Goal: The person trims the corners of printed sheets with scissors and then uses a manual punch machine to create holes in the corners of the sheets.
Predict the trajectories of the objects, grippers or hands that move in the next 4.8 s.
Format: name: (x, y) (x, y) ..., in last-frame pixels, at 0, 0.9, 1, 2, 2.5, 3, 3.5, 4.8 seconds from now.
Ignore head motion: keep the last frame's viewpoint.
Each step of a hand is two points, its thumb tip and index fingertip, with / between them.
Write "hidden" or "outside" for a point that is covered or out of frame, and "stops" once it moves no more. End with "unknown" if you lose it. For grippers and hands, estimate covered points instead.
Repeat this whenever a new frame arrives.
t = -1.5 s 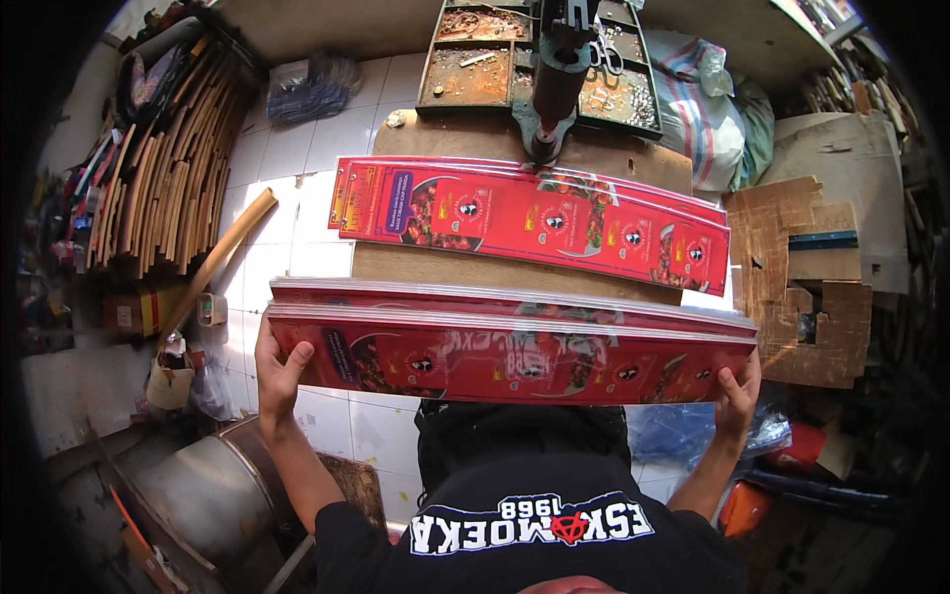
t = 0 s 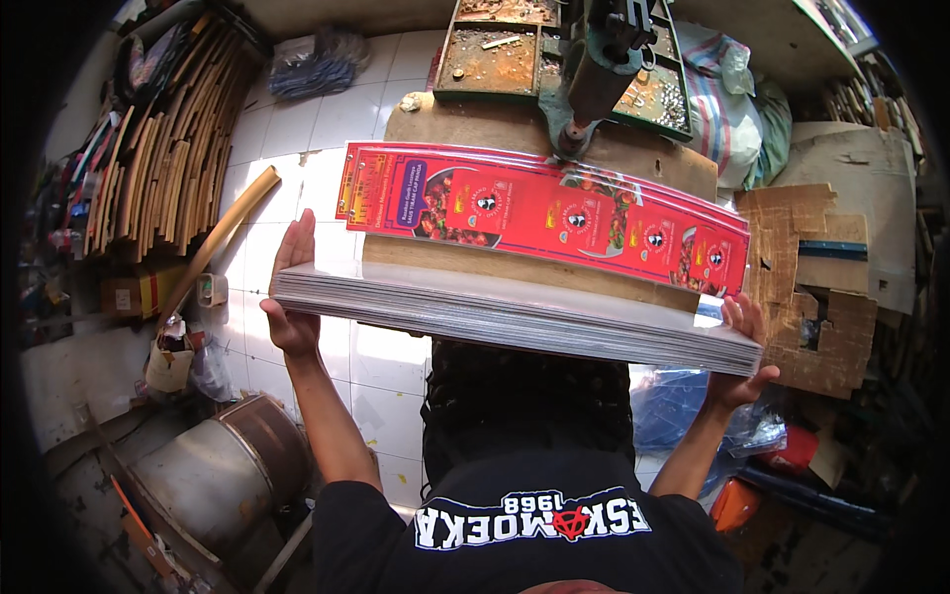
thick stack of red printed sheets: (517, 322) (519, 315) (519, 314) (531, 318) (550, 320) (533, 316) stops
left hand: (261, 308)/(296, 219) (299, 292)/(304, 238) (298, 293)/(303, 237) (268, 284)/(307, 261) stops
right hand: (780, 375)/(756, 301) (748, 359)/(749, 304) (748, 359)/(749, 304) (776, 382)/(745, 325) (772, 376)/(742, 325) (724, 302)/(744, 280) (738, 288)/(747, 261) (737, 212)/(735, 198)

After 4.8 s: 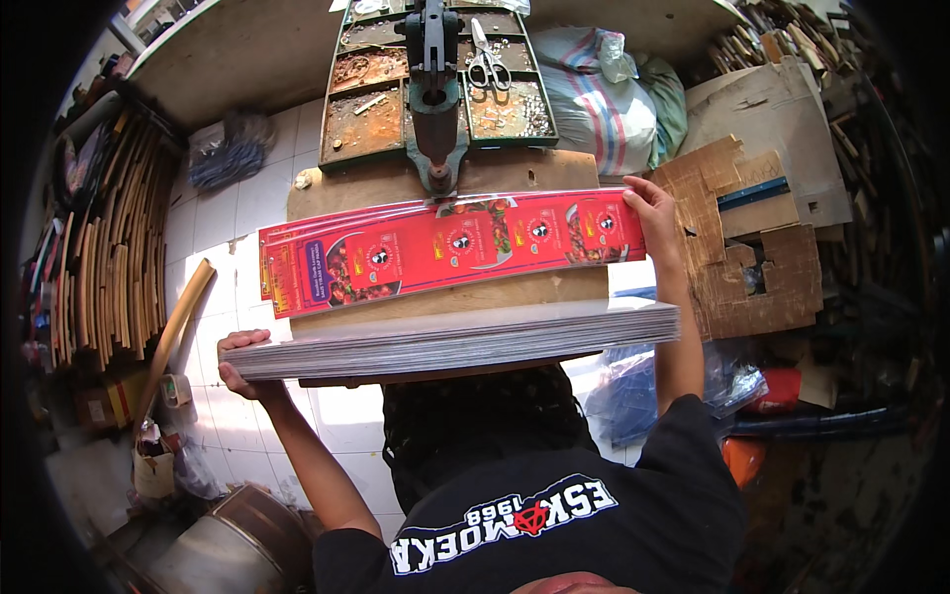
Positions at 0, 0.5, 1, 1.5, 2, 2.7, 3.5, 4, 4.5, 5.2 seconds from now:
thick stack of red printed sheets: (460, 345) (458, 341) (448, 347) (440, 341) (443, 338) (441, 340) (456, 344) (451, 323) (450, 317) (452, 314)
left hand: (218, 365)/(243, 342) (219, 365)/(241, 343) (221, 368)/(243, 344) (223, 361)/(248, 340) (225, 363)/(249, 341) (233, 360)/(259, 338) (262, 327)/(277, 351) (277, 297)/(290, 322) (276, 296)/(276, 296) (372, 297)/(333, 258)
right hand: (627, 192)/(624, 180) (652, 182)/(642, 180) (731, 309)/(704, 266) (722, 313)/(672, 282) (600, 267)/(612, 204) (727, 300)/(687, 263) (664, 265)/(636, 282) (648, 237)/(626, 265) (637, 236)/(627, 250) (520, 296)/(537, 249)

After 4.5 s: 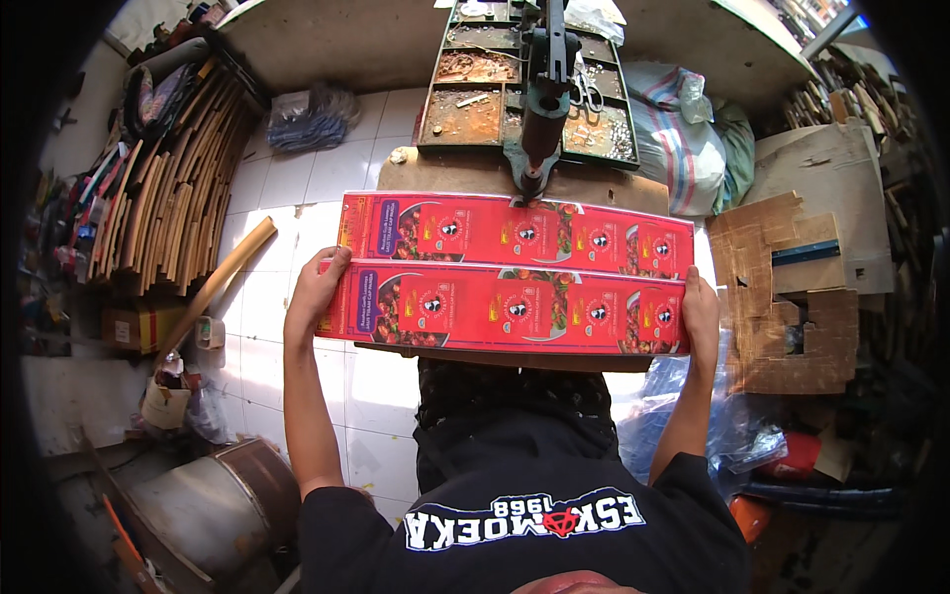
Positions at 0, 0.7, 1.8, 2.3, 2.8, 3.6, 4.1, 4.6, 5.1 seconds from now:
left hand: (347, 249)/(344, 252) (442, 266)/(413, 224) (450, 265)/(422, 234) (448, 270)/(422, 237) (450, 276)/(424, 242) unknown
right hand: (695, 265)/(683, 279) (580, 295)/(603, 256) (573, 287)/(594, 254) (573, 293)/(594, 258) (635, 171)/(636, 168) (622, 136)/(621, 137) (612, 126)/(611, 126) (542, 179)/(542, 170) (646, 233)/(650, 210)

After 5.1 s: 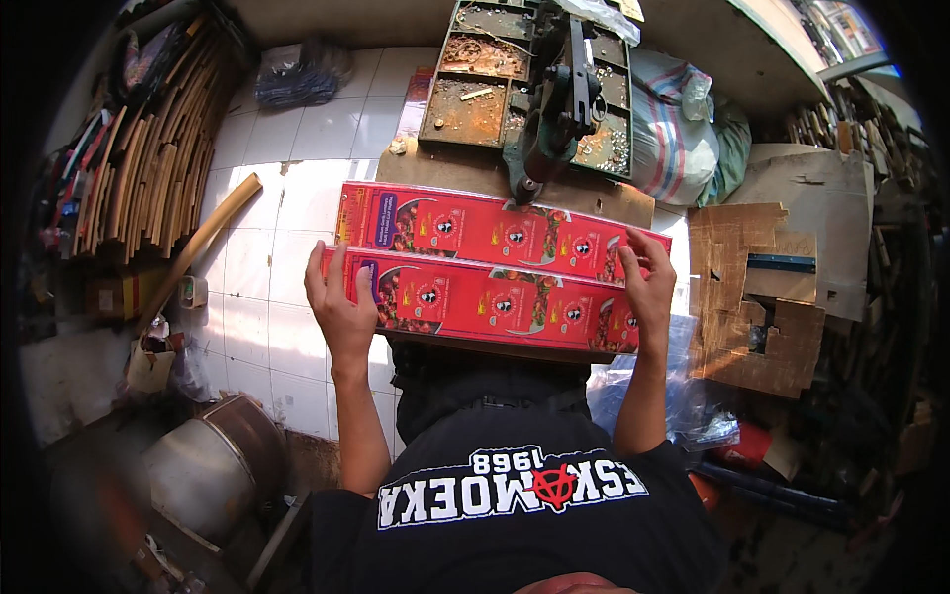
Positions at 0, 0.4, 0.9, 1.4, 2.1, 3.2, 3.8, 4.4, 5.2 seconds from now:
red printed sheet with grey back: hidden (496, 303) (497, 303) (517, 304) (479, 357) (548, 361) (553, 303) (550, 293) (550, 292)
left hand: (364, 269)/(344, 243) (321, 288)/(314, 280) (307, 287)/(307, 277) (328, 280)/(326, 261) (308, 333)/(281, 304) (478, 275)/(464, 229) (500, 213)/(482, 180) (502, 219)/(486, 188) (499, 220)/(483, 189)
right hand: (625, 249)/(632, 228) (654, 325)/(664, 317) (665, 324)/(675, 317) (698, 320)/(705, 314) (740, 410)/(724, 381) (568, 359)/(578, 306) (575, 300)/(586, 253) (580, 305)/(592, 259) (578, 305)/(589, 261)

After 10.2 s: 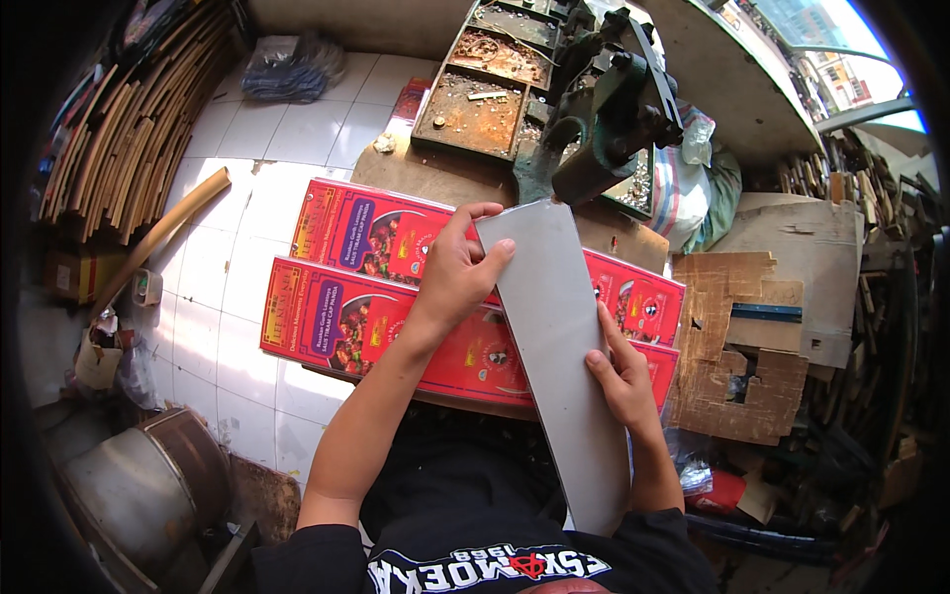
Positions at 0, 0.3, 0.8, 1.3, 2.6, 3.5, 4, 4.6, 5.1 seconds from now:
red printed sheet with grey back: (564, 359) (567, 365) (564, 361) (563, 355) (561, 354) (555, 402) (546, 407) (543, 407) (519, 393)
left hand: (510, 245)/(498, 213) (511, 244)/(498, 211) (506, 247)/(495, 213) (509, 247)/(495, 214) (508, 248)/(494, 215) (525, 274)/(527, 265) (518, 301)/(521, 301) (519, 316)/(512, 315) (427, 326)/(428, 315)
right hand: (592, 353)/(604, 303) (592, 353)/(605, 305) (589, 355)/(601, 306) (591, 356)/(602, 308) (591, 355)/(603, 305) (586, 422)/(601, 372) (581, 432)/(593, 388) (578, 434)/(590, 391) (564, 422)/(559, 381)

